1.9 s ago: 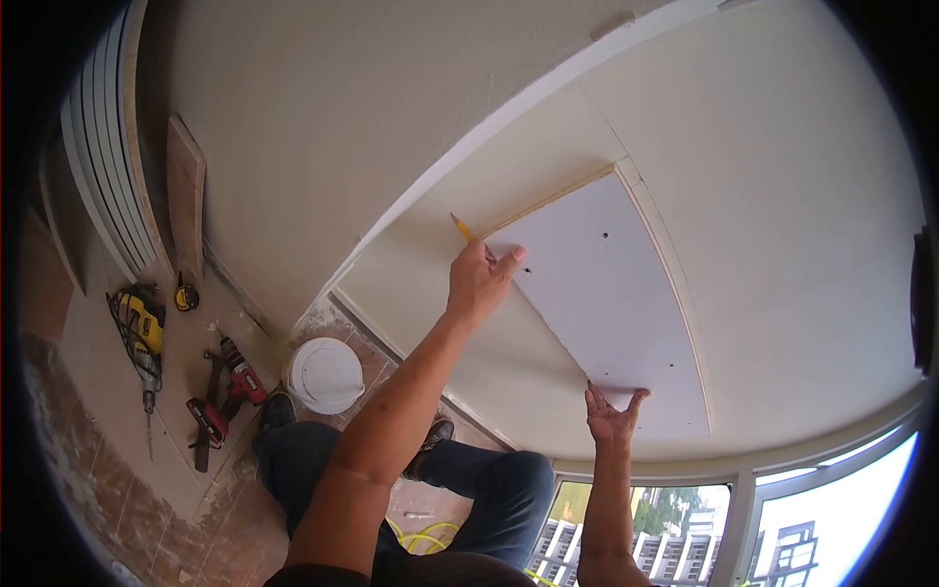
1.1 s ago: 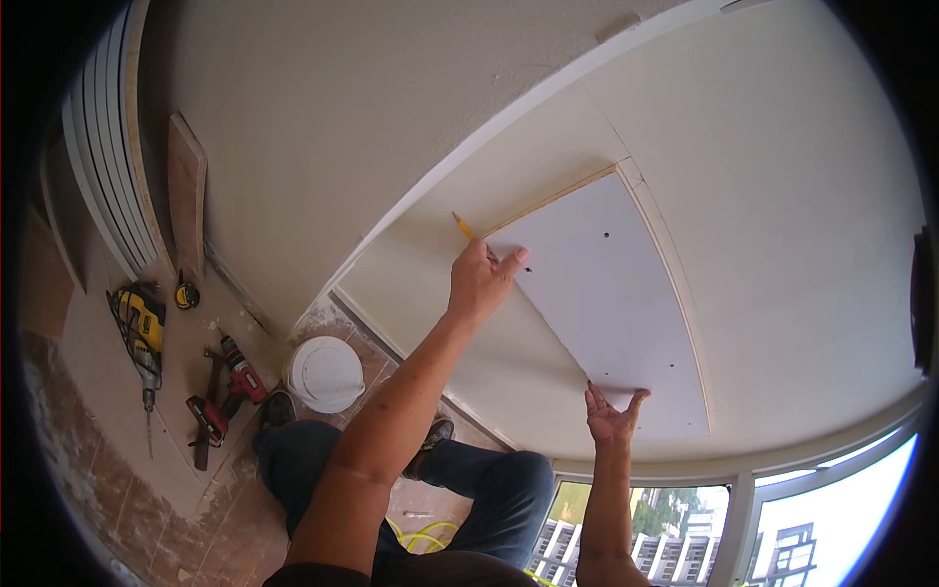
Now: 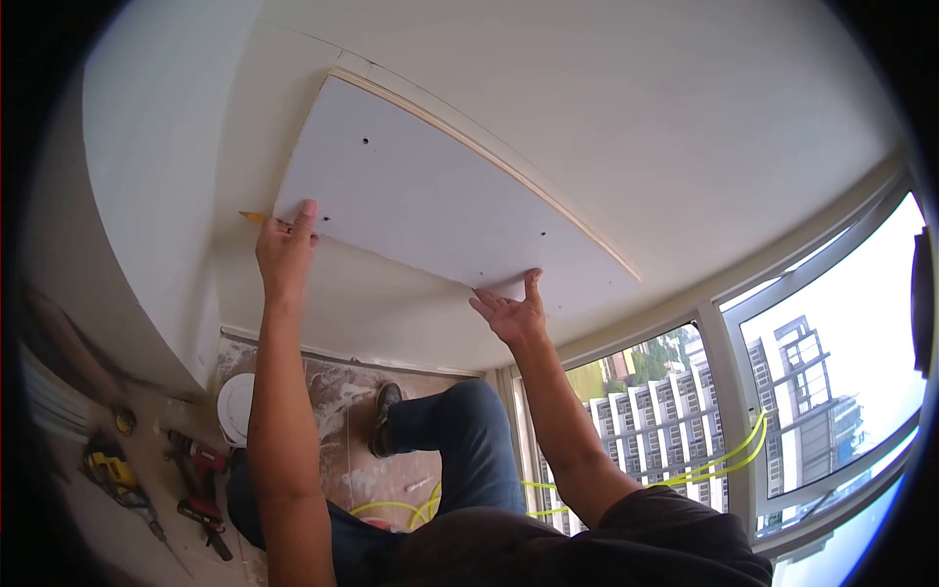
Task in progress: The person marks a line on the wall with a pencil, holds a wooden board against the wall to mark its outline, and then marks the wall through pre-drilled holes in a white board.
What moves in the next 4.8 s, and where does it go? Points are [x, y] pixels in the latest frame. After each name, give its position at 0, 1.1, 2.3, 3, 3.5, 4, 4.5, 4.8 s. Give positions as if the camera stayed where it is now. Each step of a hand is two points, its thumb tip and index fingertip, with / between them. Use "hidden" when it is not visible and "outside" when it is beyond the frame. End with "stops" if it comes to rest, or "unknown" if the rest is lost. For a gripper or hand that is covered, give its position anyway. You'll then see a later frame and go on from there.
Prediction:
white board with drilled holes: [458, 205] [457, 204] [456, 193] [455, 194] [454, 207] [462, 214] [467, 217] [465, 229]
yellow pencil: [260, 219] [258, 220] [299, 346] [286, 332] [355, 181] [368, 152] hidden hidden
left hand: [312, 200]/[304, 217] [311, 202]/[301, 222] [307, 378]/[294, 363] [284, 349]/[281, 349] [345, 215]/[342, 220] [360, 178]/[354, 197] [358, 169]/[349, 175] [355, 172]/[355, 164]
right hand: [541, 270]/[499, 292] [542, 271]/[496, 289] [541, 268]/[504, 279] [542, 268]/[505, 279] [539, 270]/[502, 277] [539, 271]/[503, 275] [538, 270]/[506, 274] [537, 268]/[509, 267]

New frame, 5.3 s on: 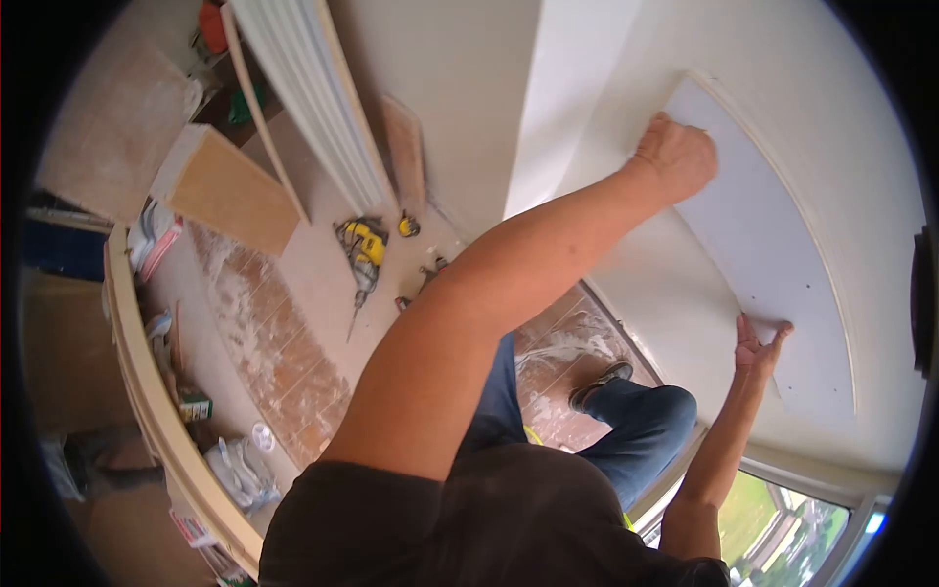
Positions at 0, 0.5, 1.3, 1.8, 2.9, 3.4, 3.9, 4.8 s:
yellow pencil: hidden hidden [708, 132] [710, 134] [659, 186] hidden hidden hidden
left hand: [686, 159]/[685, 159] [707, 139]/[705, 147] [706, 141]/[698, 142] [702, 147]/[690, 145] [660, 196]/[650, 200] [657, 189]/[651, 188] [661, 187]/[660, 187] [659, 187]/[650, 191]

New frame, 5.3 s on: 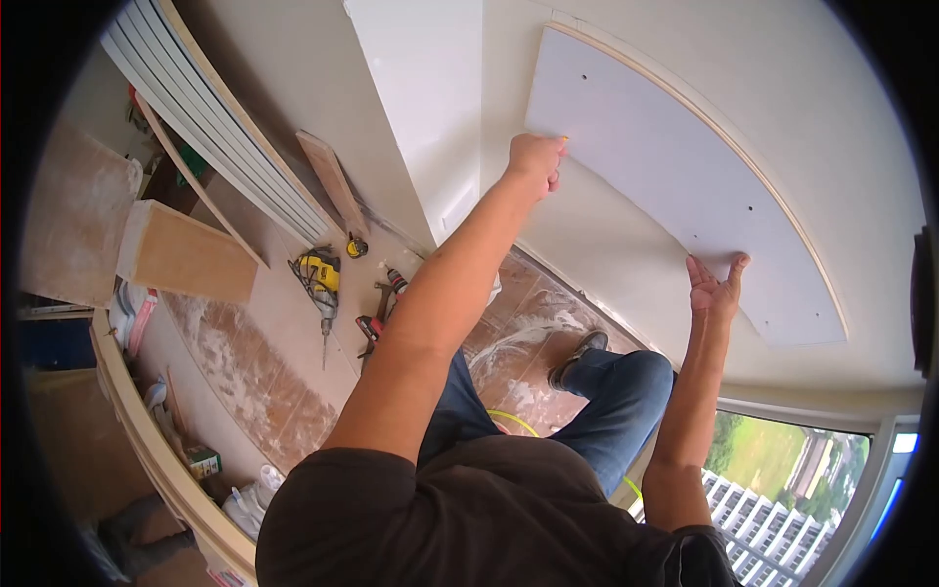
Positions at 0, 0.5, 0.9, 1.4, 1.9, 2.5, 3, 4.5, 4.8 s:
white board with drilled holes: [687, 176] [686, 175] [689, 174] [705, 196] [717, 206] [731, 226] [729, 223] [721, 212] [721, 216]
yellow pencil: [565, 139] [547, 180] [524, 179] [696, 222] [754, 223] hidden hidden [757, 267] [751, 282]
left hand: [557, 143]/[557, 151] [538, 180]/[535, 190] [520, 186]/[518, 194] [690, 236]/[684, 234] [745, 241]/[736, 239] [743, 233]/[735, 231] [753, 228]/[747, 226] [758, 264]/[756, 274] [751, 288]/[744, 288]

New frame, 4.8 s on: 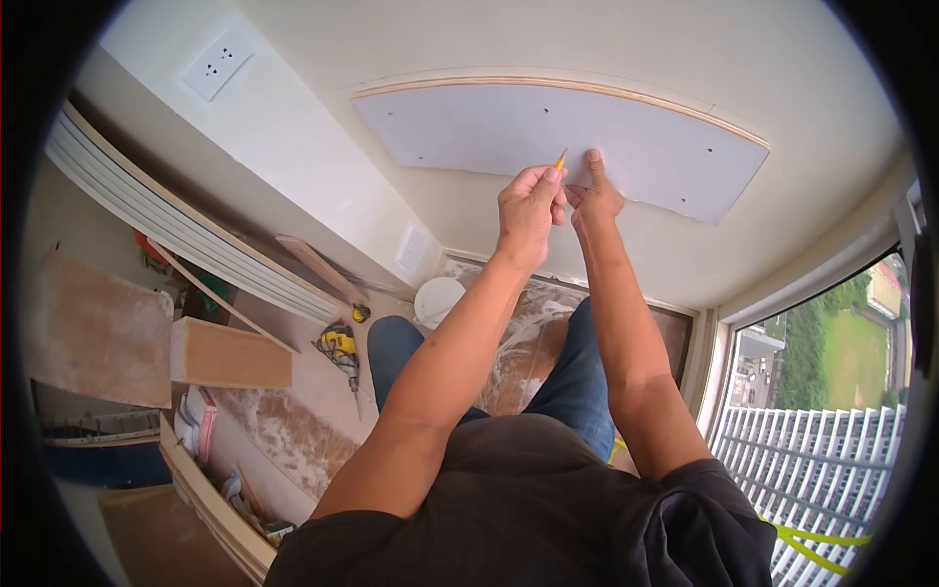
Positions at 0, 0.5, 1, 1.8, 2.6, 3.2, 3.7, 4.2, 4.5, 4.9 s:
yellow pencil: [559, 164] [549, 186] [546, 177] hidden hidden hidden hidden hidden [543, 175] [496, 179]
left hand: [554, 170]/[564, 174] [548, 187]/[541, 197] [547, 179]/[542, 190] [547, 168]/[554, 181] [550, 174]/[550, 182] [546, 166]/[550, 173] [555, 178]/[554, 181] [544, 167]/[554, 173] [541, 176]/[551, 183] [495, 183]/[505, 187]

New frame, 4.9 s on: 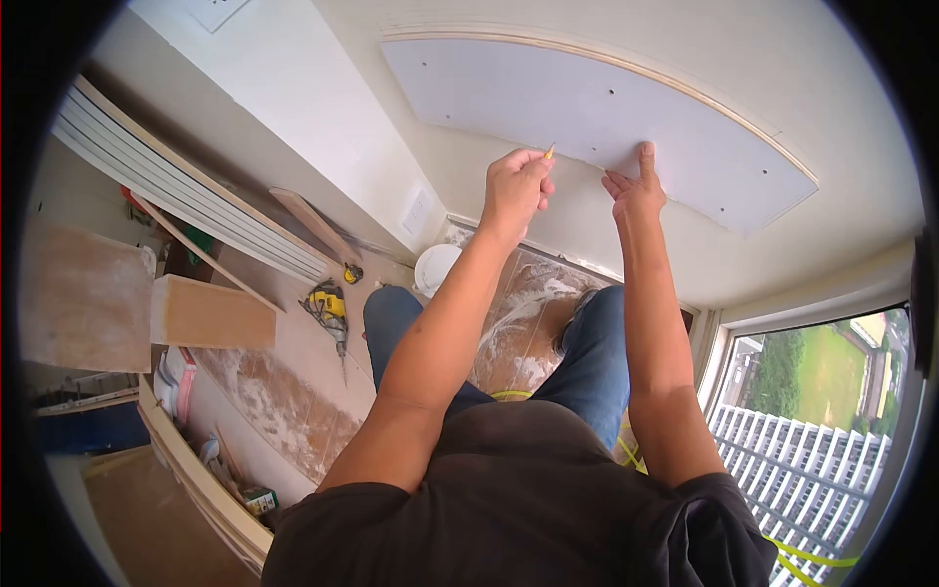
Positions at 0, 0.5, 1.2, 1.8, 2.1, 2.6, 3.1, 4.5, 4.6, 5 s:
white board with drilled holes: [599, 117] [601, 117] [605, 116] [614, 117] [626, 123] [623, 123] [613, 118] stops
yellow pencil: [547, 156] [579, 127] [621, 182] [634, 176] [691, 247] [773, 191] [767, 179] hidden hidden hidden
left hand: [547, 160]/[554, 166] [587, 139]/[584, 148] [625, 168]/[620, 170] [666, 140]/[633, 155] [664, 143]/[630, 156] [661, 144]/[631, 155] [658, 142]/[635, 146] stops
right hand: [644, 142]/[631, 163] [643, 144]/[636, 161] [650, 144]/[631, 166] [651, 147]/[630, 170] [704, 220]/[686, 224] [776, 203]/[775, 198] [770, 185]/[769, 187] [765, 177]/[761, 174] [768, 176]/[764, 171] [764, 181]/[766, 190]

